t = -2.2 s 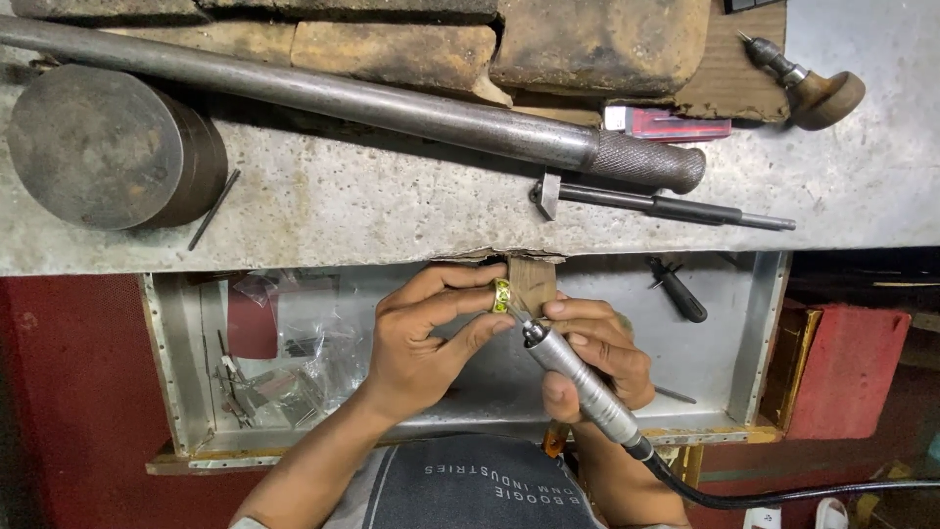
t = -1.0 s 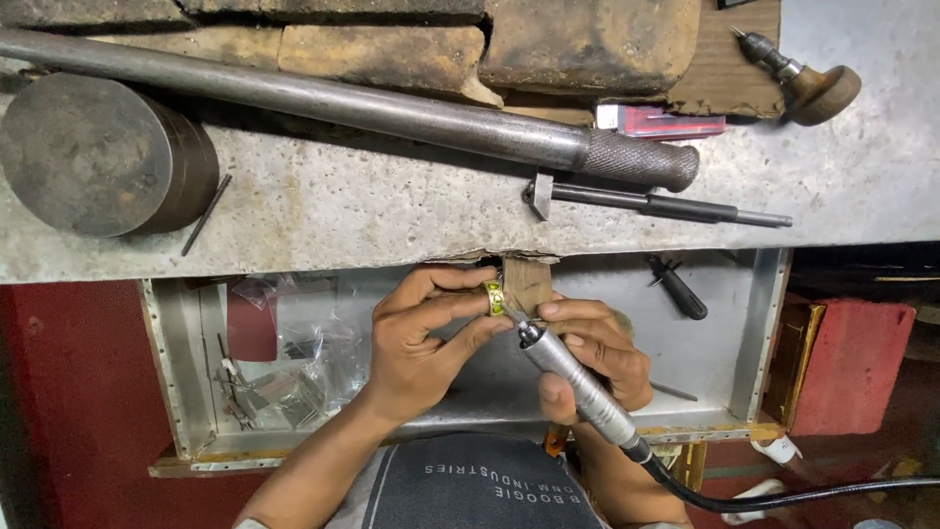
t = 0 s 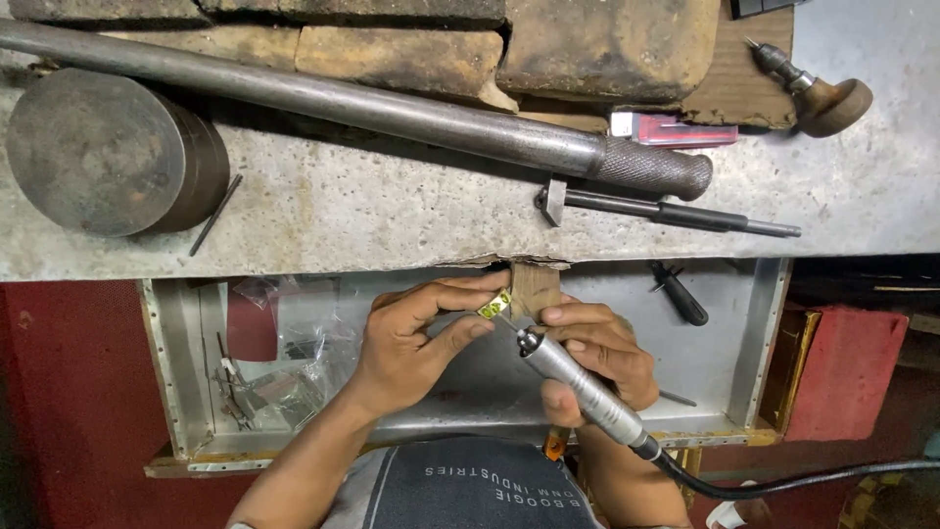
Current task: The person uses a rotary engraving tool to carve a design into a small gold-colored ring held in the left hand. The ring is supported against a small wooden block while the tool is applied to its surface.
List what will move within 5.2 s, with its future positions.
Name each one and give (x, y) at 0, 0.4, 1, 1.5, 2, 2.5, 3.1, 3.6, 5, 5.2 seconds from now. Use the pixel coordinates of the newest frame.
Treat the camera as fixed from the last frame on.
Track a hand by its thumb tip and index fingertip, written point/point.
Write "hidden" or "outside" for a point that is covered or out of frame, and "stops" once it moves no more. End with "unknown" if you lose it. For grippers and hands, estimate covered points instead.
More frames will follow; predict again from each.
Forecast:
left hand: (491, 324)/(492, 299) (487, 320)/(490, 296) (483, 314)/(490, 291) (485, 316)/(491, 295) (485, 315)/(491, 292) (486, 317)/(491, 293) (503, 330)/(497, 311) (513, 330)/(499, 304) (508, 330)/(503, 313) (505, 330)/(501, 312)
right hand: (547, 389)/(569, 351) (547, 387)/(568, 345) (540, 389)/(562, 345) (541, 385)/(565, 345) (538, 386)/(563, 345) (542, 388)/(566, 349) (564, 388)/(589, 352) (550, 384)/(571, 349) (562, 383)/(587, 347) (560, 389)/(582, 344)

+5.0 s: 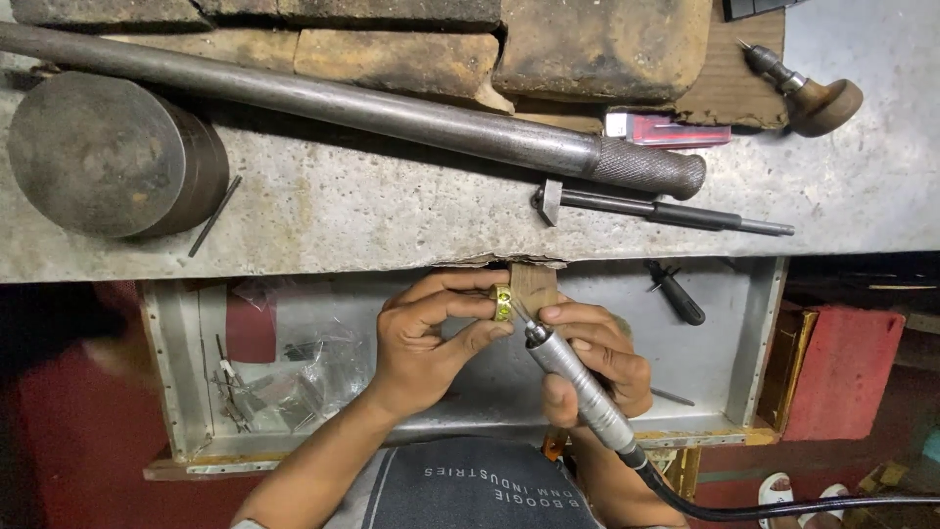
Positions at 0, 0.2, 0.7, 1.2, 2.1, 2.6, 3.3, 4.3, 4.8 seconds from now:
left hand: (506, 329)/(501, 312) (503, 329)/(498, 311) (506, 327)/(498, 308) (502, 324)/(497, 304) (496, 332)/(495, 300) (492, 328)/(493, 298) (490, 319)/(493, 298) stops

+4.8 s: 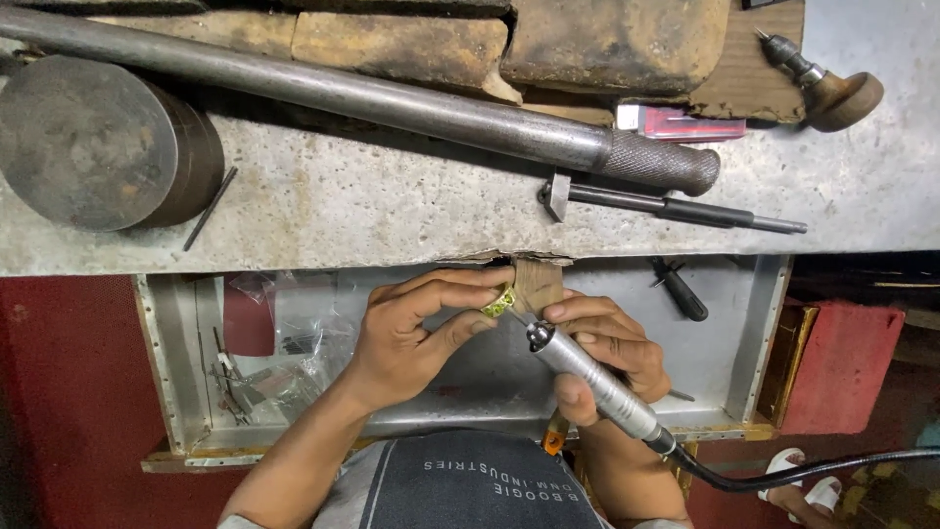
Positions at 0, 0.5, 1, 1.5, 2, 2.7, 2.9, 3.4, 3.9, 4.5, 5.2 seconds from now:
silver rotary engraving tool with black cable: (595, 382) (601, 386) (597, 389) (575, 387) (572, 385) (570, 386) (571, 386) (577, 386) (579, 390) stops
left hand: (492, 319)/(496, 298) (508, 324)/(501, 301) (507, 329)/(501, 302) (504, 317)/(491, 293) (513, 313)/(501, 291) stops
right hand: (566, 385)/(579, 347) (579, 389)/(597, 350) (577, 391)/(592, 346) (542, 379)/(578, 350) (536, 379)/(572, 346) (532, 377)/(569, 342) (535, 378)/(570, 341) (540, 377)/(576, 344) (543, 381)/(576, 345) stops

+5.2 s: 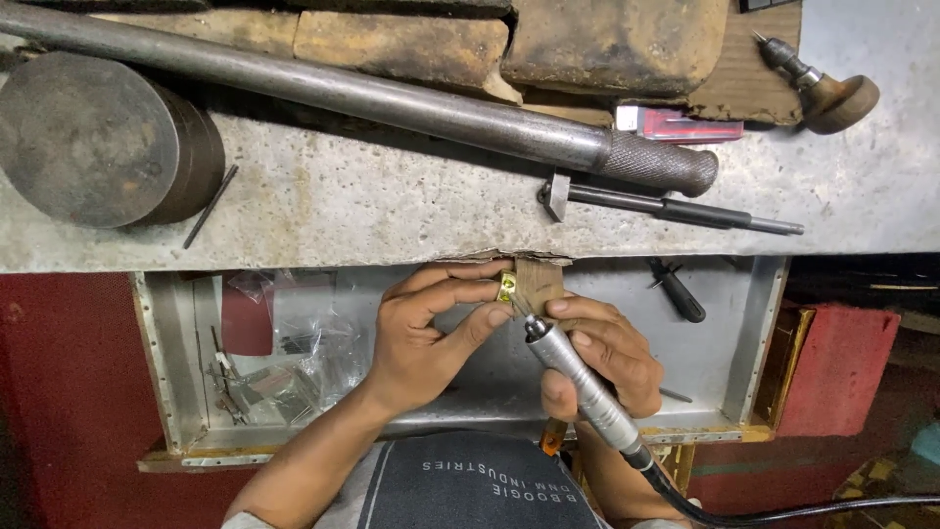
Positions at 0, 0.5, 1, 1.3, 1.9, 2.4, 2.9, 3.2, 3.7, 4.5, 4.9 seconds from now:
gold-colored ring: (507, 288) (505, 289) (506, 291) (500, 300) (497, 298) (496, 297) (488, 299) (493, 299) stops
silver rotary engraving tool with black cable: (583, 385) (578, 385) (592, 386) (582, 396) (572, 389) (570, 390) (570, 397) (564, 393) stops
right hand: (544, 384)/(574, 342) (540, 377)/(571, 341) (557, 383)/(580, 345) (559, 397)/(583, 358) (533, 387)/(554, 351) (533, 389)/(558, 350) (542, 402)/(569, 352) (533, 397)/(561, 351) (525, 393)/(555, 354) stops

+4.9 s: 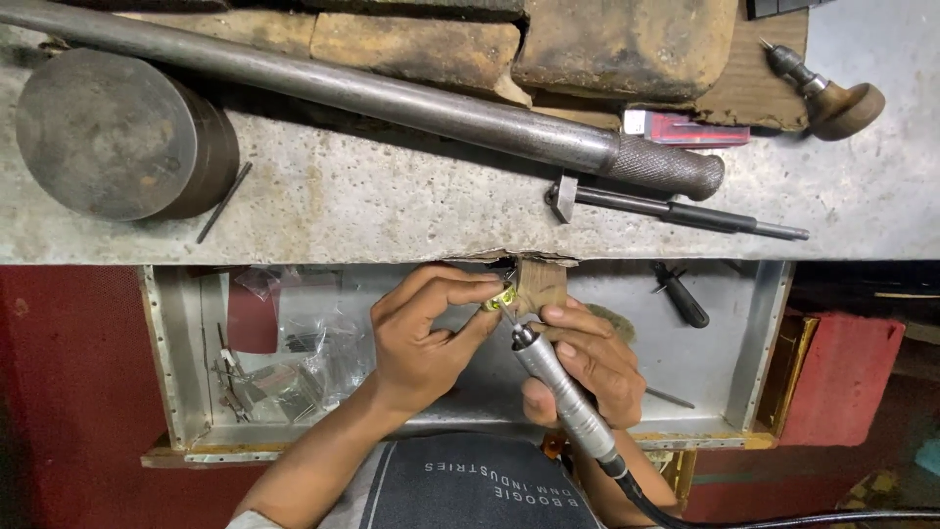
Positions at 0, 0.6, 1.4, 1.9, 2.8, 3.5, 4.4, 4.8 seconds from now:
left hand: (503, 299)/(499, 281) (508, 302)/(490, 286) (519, 310)/(495, 279) (509, 302)/(492, 288) (505, 299)/(491, 284) (499, 298)/(501, 274) stops
right hand: (522, 393)/(556, 354) (533, 388)/(562, 350) (526, 390)/(558, 352) (528, 389)/(560, 352) (527, 395)/(558, 351) (540, 382)/(568, 342) stops

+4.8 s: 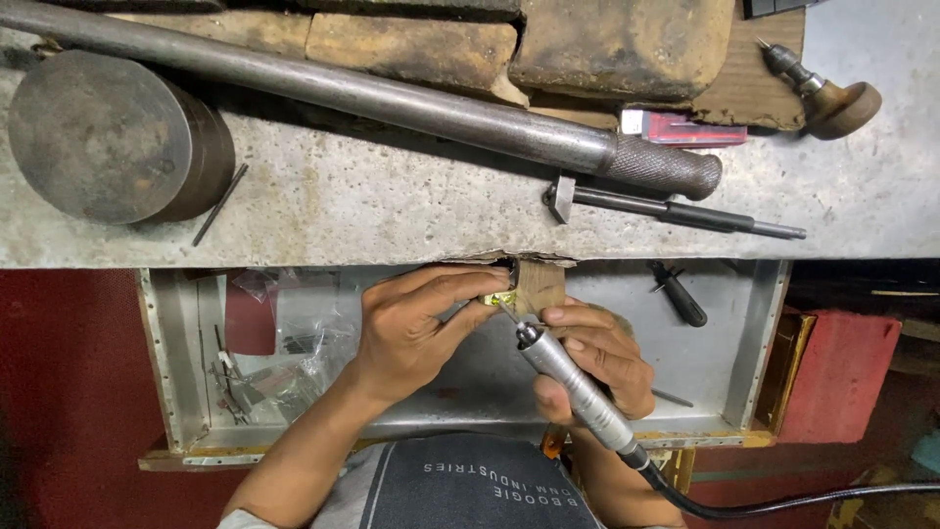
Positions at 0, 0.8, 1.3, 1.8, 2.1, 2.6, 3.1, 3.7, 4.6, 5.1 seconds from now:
left hand: (496, 300)/(500, 278) (497, 301)/(501, 279) (512, 309)/(491, 282) (515, 295)/(498, 271) (502, 280)/(500, 267) (515, 303)/(495, 281) (511, 302)/(498, 277) (509, 303)/(497, 282) stops
right hand: (538, 383)/(564, 344) (535, 383)/(565, 343) (562, 389)/(590, 352) (528, 388)/(563, 350) (533, 381)/(567, 345) (530, 395)/(563, 353) (527, 400)/(555, 357) (532, 389)/(562, 352) (539, 400)/(567, 351) (534, 393)/(564, 349)

